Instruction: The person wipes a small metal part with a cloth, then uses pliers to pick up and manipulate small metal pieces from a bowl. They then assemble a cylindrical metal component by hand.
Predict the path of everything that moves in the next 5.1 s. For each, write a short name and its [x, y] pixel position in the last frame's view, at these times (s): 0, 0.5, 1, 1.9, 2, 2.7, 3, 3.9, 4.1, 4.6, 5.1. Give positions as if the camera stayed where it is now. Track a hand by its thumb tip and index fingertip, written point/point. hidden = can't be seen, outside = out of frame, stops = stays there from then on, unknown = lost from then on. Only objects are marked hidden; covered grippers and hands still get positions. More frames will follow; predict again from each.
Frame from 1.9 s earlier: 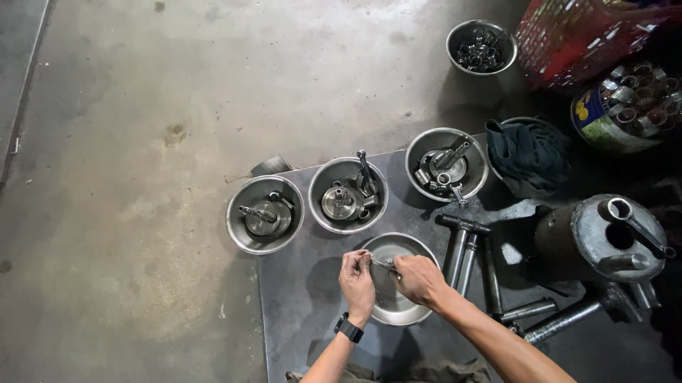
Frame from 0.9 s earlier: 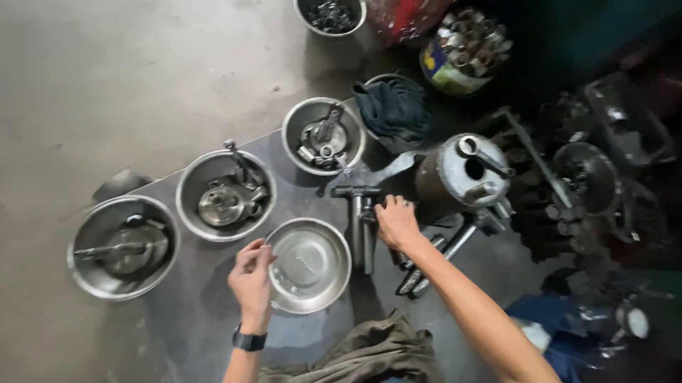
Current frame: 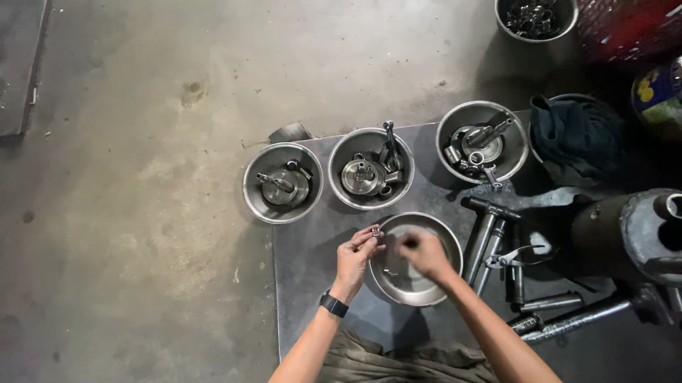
small cylindrical needle bearing cage: [377, 232] [385, 230] [376, 226] [372, 224] [374, 224] [380, 226] [368, 226] [369, 222] [361, 222] [374, 226] [381, 229]
left hand: [373, 239]/[379, 232] [382, 240]/[387, 232] [373, 236]/[379, 229] [370, 232]/[375, 223] [372, 233]/[377, 223] [377, 236]/[382, 227] [366, 233]/[371, 225] [367, 229]/[371, 223] [361, 230]/[365, 223] [375, 239]/[377, 229] [378, 242]/[383, 233]
right hand: [399, 252]/[398, 247] [391, 235]/[389, 229] [391, 235]/[391, 230] [396, 232]/[391, 228] [392, 230]/[386, 226] [385, 227]/[389, 235] [389, 241]/[391, 241] [387, 229]/[388, 223] [390, 242]/[392, 242] [389, 229]/[385, 224] [383, 234]/[386, 232]

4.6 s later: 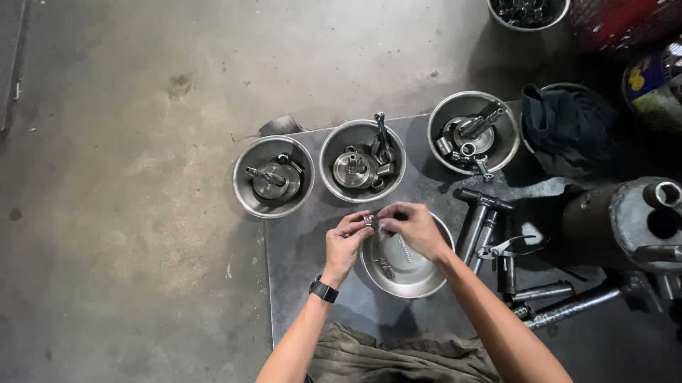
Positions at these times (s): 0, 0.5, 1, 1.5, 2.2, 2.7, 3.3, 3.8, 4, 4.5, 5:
metal pliers: [501, 249] [501, 249] [501, 249] [496, 231] [399, 225] [396, 225] [392, 223] [393, 223] [392, 224] [499, 234] [500, 239]
small cylindrical needle bearing cage: [368, 219] [375, 222] [382, 221] [387, 218] [371, 217] [371, 215] [367, 213] [365, 213] [366, 213] [365, 219] [357, 217]
left hand: [369, 232]/[371, 222] [372, 235]/[377, 226] [381, 231]/[385, 221] [382, 225]/[389, 221] [365, 215]/[372, 211] [369, 217]/[373, 218] [366, 214]/[368, 218] [365, 213]/[367, 216] [365, 213]/[366, 217] [362, 219]/[364, 217] [353, 221]/[356, 216]
right hand: [383, 222]/[379, 217] [377, 227]/[380, 225] [431, 231]/[438, 219] [502, 240]/[491, 233] [403, 233]/[413, 225] [397, 237]/[407, 234] [392, 234]/[404, 229] [393, 234]/[403, 223] [394, 235]/[403, 227] [496, 252]/[497, 227] [380, 269]/[378, 260]

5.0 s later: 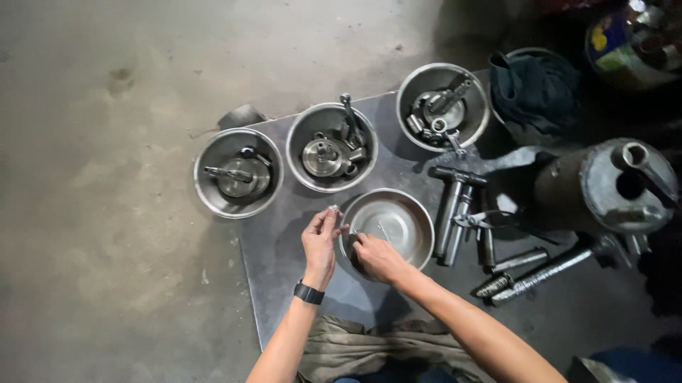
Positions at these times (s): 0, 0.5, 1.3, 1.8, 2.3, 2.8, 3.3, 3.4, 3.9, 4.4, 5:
small cylindrical needle bearing cage: [335, 210] [350, 214] [351, 215] [351, 217] [360, 221] [342, 214] [347, 217] [348, 218] [355, 221] [345, 214] [361, 220]
left hand: [331, 214]/[334, 209] [349, 223]/[354, 215] [349, 224]/[355, 214] [350, 224]/[355, 216] [357, 230]/[363, 221] [341, 219]/[344, 214] [345, 224]/[350, 216] [347, 225]/[352, 217] [355, 230]/[360, 223] [343, 222]/[348, 214] [359, 234]/[363, 225]
right hand: [362, 260]/[360, 251] [371, 220]/[369, 215] [373, 222]/[371, 219] [368, 221]/[363, 216] [369, 223]/[369, 218] [368, 252]/[366, 244] [368, 232]/[367, 229] [367, 223]/[369, 224] [361, 226]/[366, 228] [371, 257]/[373, 249] [364, 225]/[367, 223]

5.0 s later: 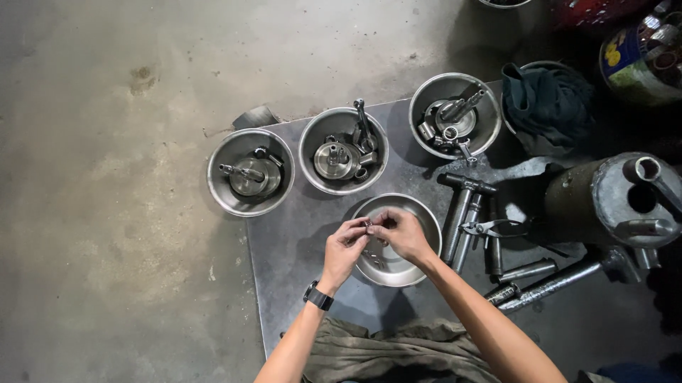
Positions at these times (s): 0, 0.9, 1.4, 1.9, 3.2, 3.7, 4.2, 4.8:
metal pliers: [487, 229] [487, 229] [487, 229] [487, 229] [487, 229] [487, 229] [487, 229] [501, 197]
small cylindrical needle bearing cage: [368, 224] [361, 222] [353, 221] [345, 223] [349, 224] [362, 228] [367, 226] [367, 221]
left hand: [365, 238]/[370, 229] [361, 231]/[364, 223] [355, 232]/[358, 224] [345, 229]/[349, 221] [349, 231]/[351, 224] [362, 240]/[364, 229] [368, 236]/[372, 226] [366, 228]/[372, 222]
right hand: [371, 229]/[373, 228] [375, 224]/[372, 220] [370, 227]/[370, 224] [366, 246]/[370, 241] [363, 250]/[364, 242] [368, 231]/[376, 233] [448, 227]/[457, 205] [488, 216]/[479, 205]

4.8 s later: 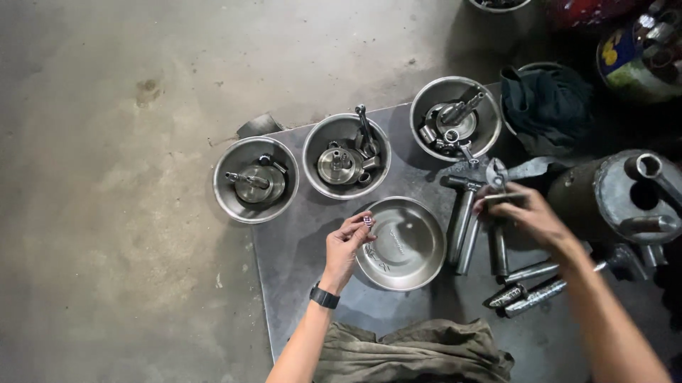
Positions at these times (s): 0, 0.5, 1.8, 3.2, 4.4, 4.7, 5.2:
metal pliers: [499, 191] [394, 226] [384, 227] [465, 217] [477, 215] stops
right hand: [487, 211]/[477, 201] [396, 236]/[401, 230] [386, 237]/[397, 232] [441, 234]/[438, 220] [375, 230]/[378, 226] [379, 261]/[382, 251] [381, 231]/[379, 224]

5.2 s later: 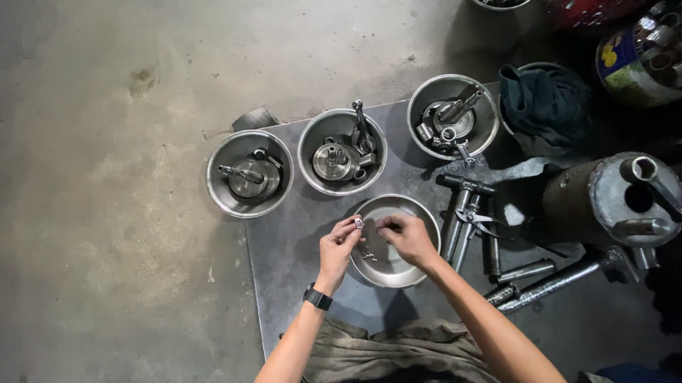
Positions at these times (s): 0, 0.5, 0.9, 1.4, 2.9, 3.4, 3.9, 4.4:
metal pliers: [477, 219] [477, 219] [477, 219] [477, 219] [477, 219] [480, 225] [425, 222] [390, 233]
small cylindrical needle bearing cage: [358, 223] [368, 228] [356, 222] [362, 226] [373, 230] [374, 229] [364, 224] [362, 227]
left hand: [357, 230]/[361, 222] [367, 240]/[371, 233] [354, 228]/[358, 221] [359, 235]/[364, 227] [371, 241]/[375, 233] [372, 237]/[376, 228] [359, 229]/[367, 226] [360, 230]/[366, 228]
right hand: [381, 232]/[379, 225] [373, 235]/[377, 228] [373, 264]/[376, 259] [373, 231]/[368, 226] [374, 232]/[377, 232] [479, 239]/[486, 216] [410, 232]/[412, 231] [392, 246]/[394, 228]

